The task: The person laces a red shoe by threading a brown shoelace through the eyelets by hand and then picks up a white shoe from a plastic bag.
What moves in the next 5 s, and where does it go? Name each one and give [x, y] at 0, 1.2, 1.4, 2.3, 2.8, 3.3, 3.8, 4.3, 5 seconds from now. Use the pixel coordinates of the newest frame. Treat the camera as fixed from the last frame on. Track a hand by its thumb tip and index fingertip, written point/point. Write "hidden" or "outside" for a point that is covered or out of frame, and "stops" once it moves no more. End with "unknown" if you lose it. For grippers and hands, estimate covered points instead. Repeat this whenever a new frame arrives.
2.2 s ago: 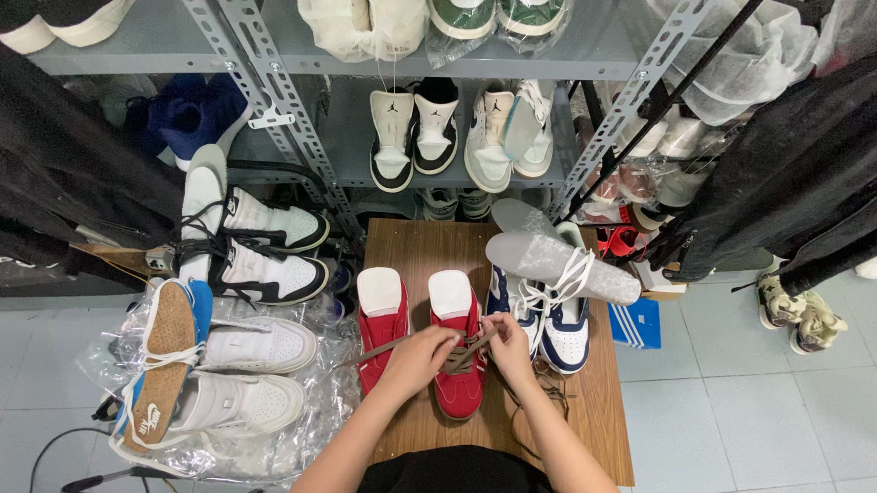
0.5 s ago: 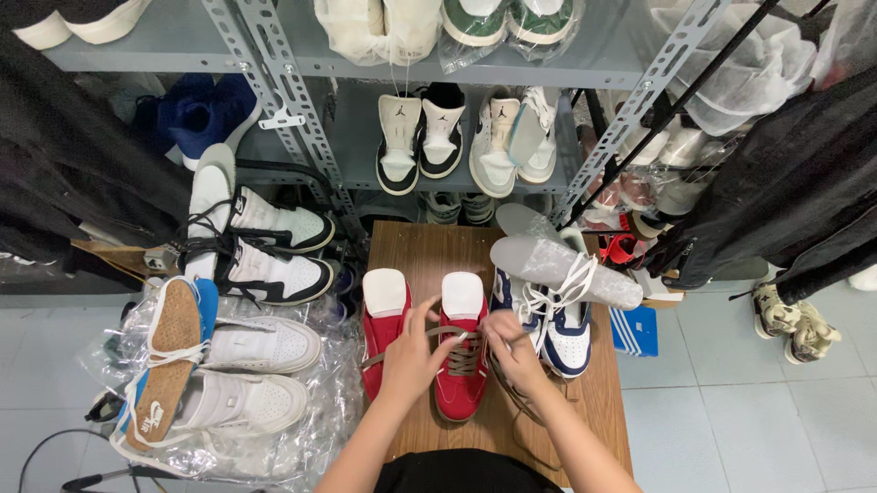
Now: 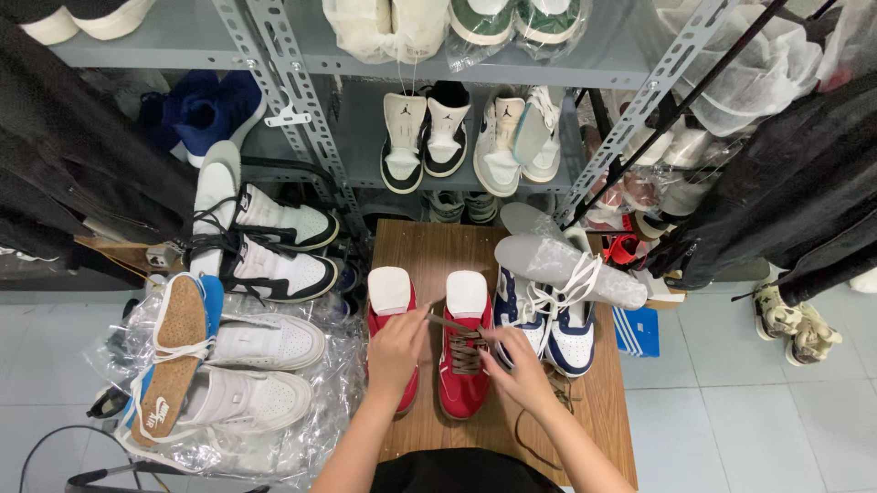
brown shoelace: [463, 345] [458, 345] [452, 343] [467, 342] [466, 339] [465, 343] [466, 343] [462, 364] [482, 343]
left hand: [421, 322]/[422, 307] [437, 326]/[431, 323] [442, 329]/[437, 326] [451, 334]/[449, 318] [454, 322]/[450, 318] [441, 316]/[440, 311] [441, 321]/[441, 316] [458, 300]/[463, 282] [475, 342]/[469, 323]
right hand: [486, 357]/[487, 338] [443, 409]/[435, 380] [451, 366]/[448, 356] [491, 296]/[493, 296] [492, 277]/[487, 272] [486, 316]/[481, 307] [491, 329]/[484, 316] [485, 371]/[470, 349] [515, 324]/[516, 336]

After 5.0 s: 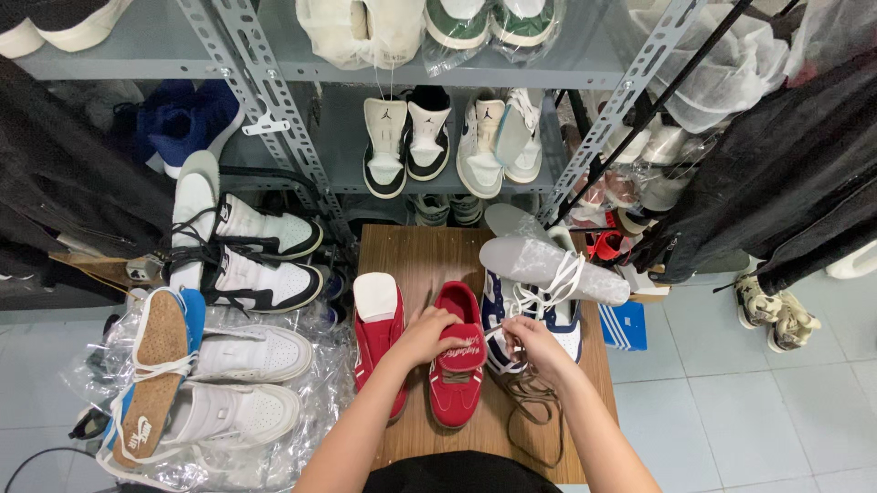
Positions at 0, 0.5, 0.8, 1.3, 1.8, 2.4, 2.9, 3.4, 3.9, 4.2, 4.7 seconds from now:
red sneaker: [456, 355] [456, 358] [459, 361] [460, 365] [458, 361] [461, 364] [457, 364] [458, 365] [459, 355] [456, 298] [459, 287]
red sneaker: [378, 338] [378, 338] [378, 338] [378, 338] [378, 338] [378, 338] [378, 338] [378, 338] [382, 345] [379, 351] [409, 358]
brown shoelace: [473, 345] [455, 323] [428, 321] [425, 326] [452, 323] [463, 386] [459, 303] stops
left hand: [466, 343]/[460, 325] [461, 365]/[463, 350] [461, 369]/[467, 351] [466, 373]/[473, 357] [463, 366]/[464, 349] [468, 362]/[462, 339] [459, 342]/[455, 336] [465, 341]/[462, 337] [403, 340]/[395, 322] [404, 398]/[354, 367] [435, 421]/[385, 372]
right hand: [505, 324]/[507, 336] [464, 304]/[458, 309] [456, 331]/[455, 328] [430, 323]/[446, 326] [460, 322]/[459, 314] [467, 334]/[463, 317] [470, 330]/[464, 332] [492, 384]/[501, 362] [459, 407]/[459, 413] [458, 348]/[457, 350] [430, 390]/[444, 360]

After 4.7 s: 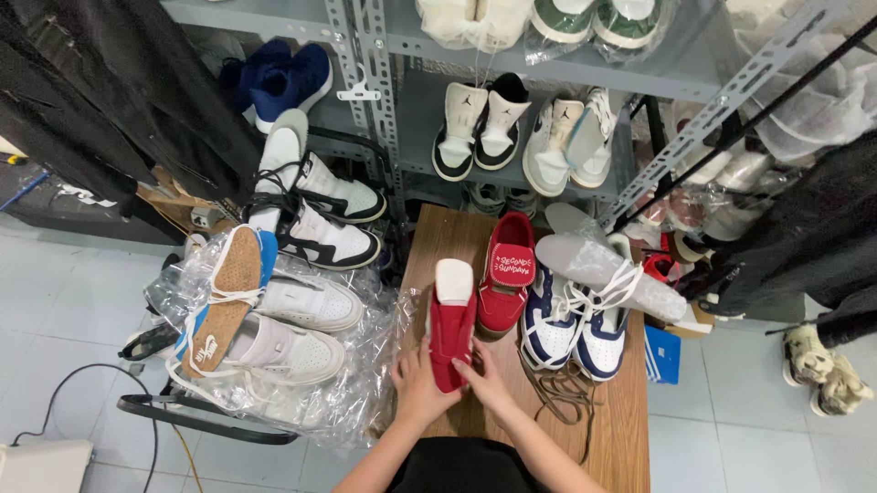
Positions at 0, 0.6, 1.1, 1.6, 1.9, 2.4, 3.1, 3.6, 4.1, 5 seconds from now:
brown shoelace: [565, 394] [565, 394] [565, 394] [565, 394] [547, 390] [511, 395] [497, 354] [453, 348] [411, 362] [387, 353]
left hand: [463, 392]/[423, 338] [434, 316]/[426, 291] [450, 315]/[452, 304] [422, 311]/[415, 291] [422, 353]/[419, 334] [497, 377]/[495, 365] [438, 353]/[435, 366] [343, 327]/[327, 338] [501, 383]/[492, 380] [466, 365]/[460, 338]
right hand: [461, 364]/[476, 340] [443, 389]/[479, 348] [442, 394]/[480, 351] [523, 388]/[540, 375] [536, 401]/[544, 396] [507, 401]/[504, 391] [592, 349]/[589, 334] [634, 345]/[641, 341] [523, 358]/[526, 346] [476, 360]/[478, 353]

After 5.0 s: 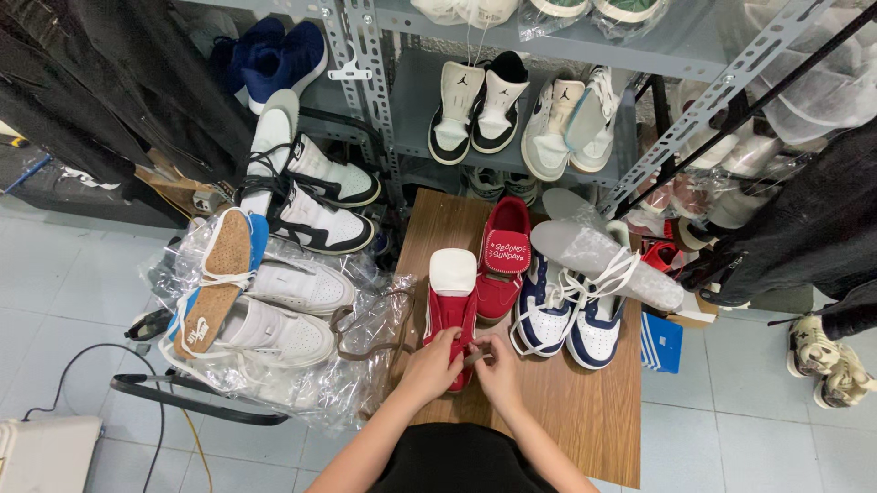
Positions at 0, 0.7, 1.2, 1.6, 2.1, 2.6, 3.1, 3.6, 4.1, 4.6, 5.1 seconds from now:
brown shoelace: [381, 342] [382, 346] [382, 346] [381, 347] [374, 346] [376, 349] [464, 312] [450, 329] [438, 349] [454, 337] [458, 356]
left hand: [462, 355]/[456, 328] [459, 341]/[460, 332] [460, 340]/[454, 329] [462, 339]/[461, 338] [464, 319]/[444, 291] [469, 393]/[458, 348] [474, 385]/[453, 362] [409, 347]/[389, 364] [342, 338]/[326, 350] [398, 342]/[415, 321] [414, 343]/[403, 357]
right hand: [472, 350]/[475, 343] [479, 342]/[467, 318] [479, 342]/[470, 328] [476, 345]/[471, 330] [452, 333]/[457, 329] [499, 266]/[489, 277] [578, 227]/[552, 247] [489, 334]/[481, 308] [507, 356]/[517, 360] [507, 355]/[506, 319] [536, 360]/[535, 369]

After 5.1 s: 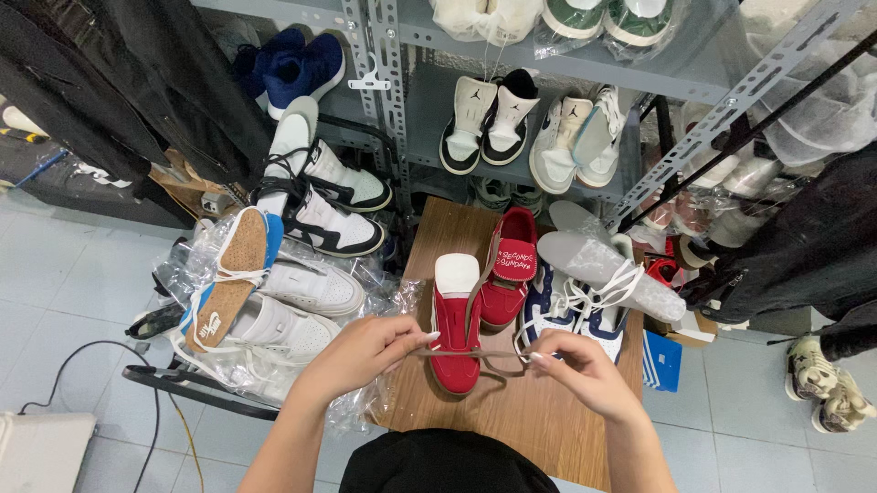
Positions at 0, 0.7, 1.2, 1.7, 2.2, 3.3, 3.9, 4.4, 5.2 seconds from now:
brown shoelace: [469, 352] [493, 360] [496, 344] [499, 335] [491, 353] [453, 359] [449, 368] [454, 378] [455, 373]
left hand: [426, 338]/[414, 352] [491, 364]/[486, 363] [382, 331]/[388, 346] [368, 299]/[362, 314] [457, 338]/[463, 321] [439, 360]/[438, 351] [435, 362]/[434, 362] [434, 350]/[430, 357] [438, 354]/[434, 359]
right hand: [542, 360]/[540, 369] [526, 360]/[530, 377] [670, 348]/[675, 377] [694, 361]/[688, 387] [560, 370]/[561, 391] [452, 364]/[450, 353] [450, 358]/[445, 351] [458, 340]/[453, 335] [450, 348]/[448, 343]

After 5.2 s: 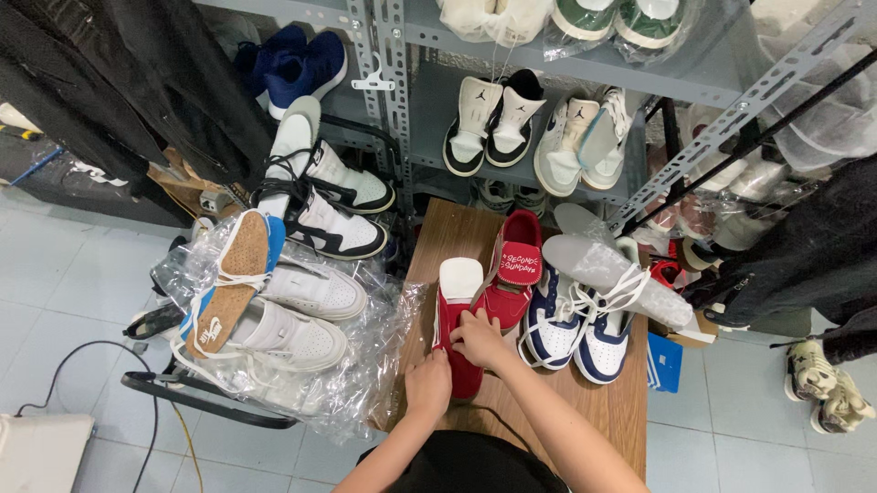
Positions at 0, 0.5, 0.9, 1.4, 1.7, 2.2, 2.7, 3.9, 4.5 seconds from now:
brown shoelace: [462, 377] [463, 376] [462, 371] [485, 353] [496, 363] [483, 357] [482, 357] [474, 345] [487, 346]
left hand: [445, 357]/[440, 363] [457, 348]/[445, 366] [453, 347]/[443, 369] [449, 340]/[437, 344] [457, 337]/[446, 322] [448, 297]/[462, 303] [450, 302]/[464, 292] [465, 310]/[465, 304] [485, 315]/[487, 312]
right hand: [456, 352]/[454, 346] [466, 353]/[460, 347] [462, 353]/[459, 347] [494, 313]/[495, 311] [530, 268]/[530, 265] [501, 256]/[520, 243] [492, 270]/[506, 259] [477, 330]/[477, 325] [495, 352]/[494, 317]

